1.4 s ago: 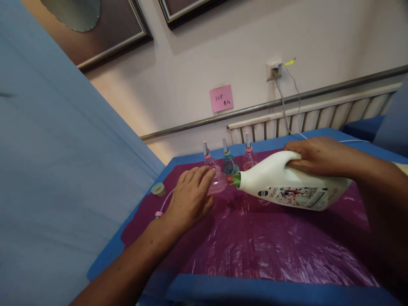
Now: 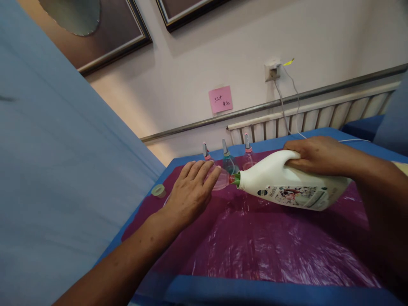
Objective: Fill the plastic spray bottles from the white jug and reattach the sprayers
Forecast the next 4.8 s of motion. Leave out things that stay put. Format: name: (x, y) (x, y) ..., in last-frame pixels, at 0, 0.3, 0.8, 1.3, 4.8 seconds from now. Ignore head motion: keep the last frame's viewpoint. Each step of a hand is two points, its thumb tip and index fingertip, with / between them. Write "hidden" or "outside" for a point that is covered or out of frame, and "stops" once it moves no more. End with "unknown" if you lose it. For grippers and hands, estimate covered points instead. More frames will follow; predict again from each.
white jug with green spout: (292, 182) (292, 182) (294, 182) (296, 180) (181, 222)
clear pink spray bottle: (219, 178) (220, 178) (222, 176) (223, 174) (195, 197)
left hand: (207, 184)/(218, 170) (206, 184)/(220, 169) (207, 180)/(223, 167) (212, 176)/(227, 164) (198, 200)/(187, 185)

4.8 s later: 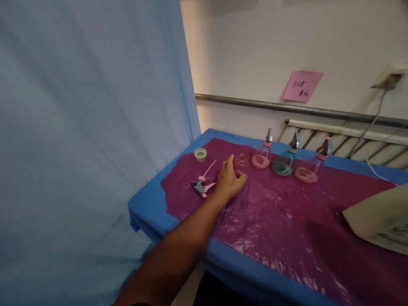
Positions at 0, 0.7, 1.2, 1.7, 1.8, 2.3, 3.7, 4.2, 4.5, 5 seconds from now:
clear pink spray bottle: (240, 171) (239, 168) (238, 165) (245, 172) (244, 173) (249, 172) (254, 183) stops
pink and grey trigger sprayer: (201, 186) (229, 162) (261, 132) (285, 143) (292, 145) (278, 156) (265, 168) (262, 167) (258, 166) (258, 164)

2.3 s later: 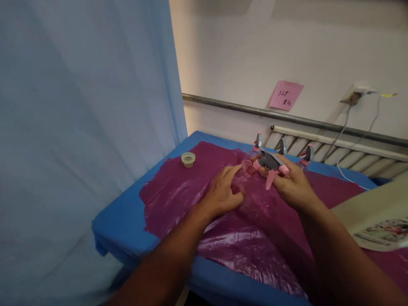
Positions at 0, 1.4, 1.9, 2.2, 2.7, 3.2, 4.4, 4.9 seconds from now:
clear pink spray bottle: (240, 179) (248, 191) (249, 190) (250, 191) (250, 189) (252, 189) (269, 190) (264, 184)
pink and grey trigger sprayer: (269, 163) (256, 174) (255, 173) (251, 172) (252, 170) (253, 168) (256, 167) (243, 158)
left hand: (241, 192)/(243, 166) (247, 200)/(250, 169) (248, 200)/(248, 169) (248, 200)/(252, 172) (248, 200)/(251, 172) (248, 200)/(246, 173) (250, 197)/(250, 173) (241, 188)/(237, 167)
right hand: (256, 172)/(257, 162) (244, 180)/(253, 176) (253, 179)/(256, 163) (248, 179)/(258, 163) (251, 180)/(260, 160) (251, 178)/(261, 157) (248, 178)/(255, 162) (250, 192)/(253, 164)

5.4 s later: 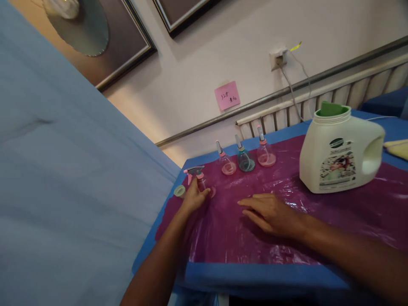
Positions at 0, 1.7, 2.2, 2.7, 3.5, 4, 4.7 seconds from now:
clear pink spray bottle: (206, 187) (201, 175) stops
pink and grey trigger sprayer: (194, 172) (189, 164) stops
clear pink spray bottle: (228, 164) (228, 164) (228, 164) (235, 174) (258, 204) stops
pink and grey trigger sprayer: (219, 148) (219, 148) (219, 148) (227, 155) (253, 179) (243, 182) (242, 184)
right hand: (245, 213)/(238, 207) (248, 216)/(242, 211) (248, 215)/(243, 211) (246, 214)/(241, 210) (256, 192)/(259, 184) (256, 194)/(255, 169) (254, 197)/(256, 170)

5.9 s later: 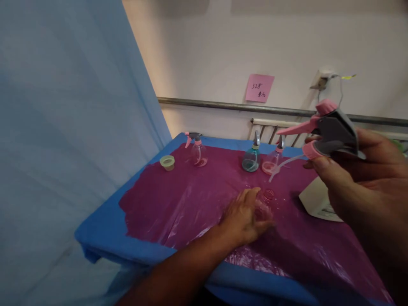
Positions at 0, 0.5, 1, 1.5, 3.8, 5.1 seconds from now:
white jug with green spout: (321, 201) (321, 201) (321, 201) (321, 201) hidden (332, 190)
clear pink spray bottle: (264, 207) hidden hidden hidden (246, 172) (257, 168)
pink and grey trigger sprayer: (330, 132) (185, 195) (160, 206) (171, 202) (171, 202) hidden
left hand: (275, 229)/(261, 190) (271, 229)/(273, 207) unknown
right hand: (307, 156)/(328, 129) (203, 192)/(194, 193) (172, 203)/(168, 204) (292, 176)/(298, 157) unknown

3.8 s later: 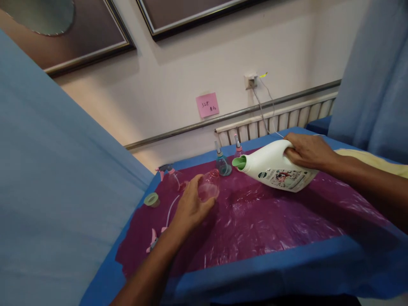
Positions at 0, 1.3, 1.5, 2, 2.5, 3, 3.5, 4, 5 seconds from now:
clear pink spray bottle: (208, 187) (216, 180) (216, 179) (217, 180) stops
left hand: (212, 197)/(204, 176) (207, 194)/(214, 173) (204, 192)/(213, 174) (203, 187)/(213, 168) (202, 186)/(212, 173) (202, 186)/(212, 173) (203, 186)/(213, 172) (202, 186)/(214, 170) (202, 184)/(214, 175)

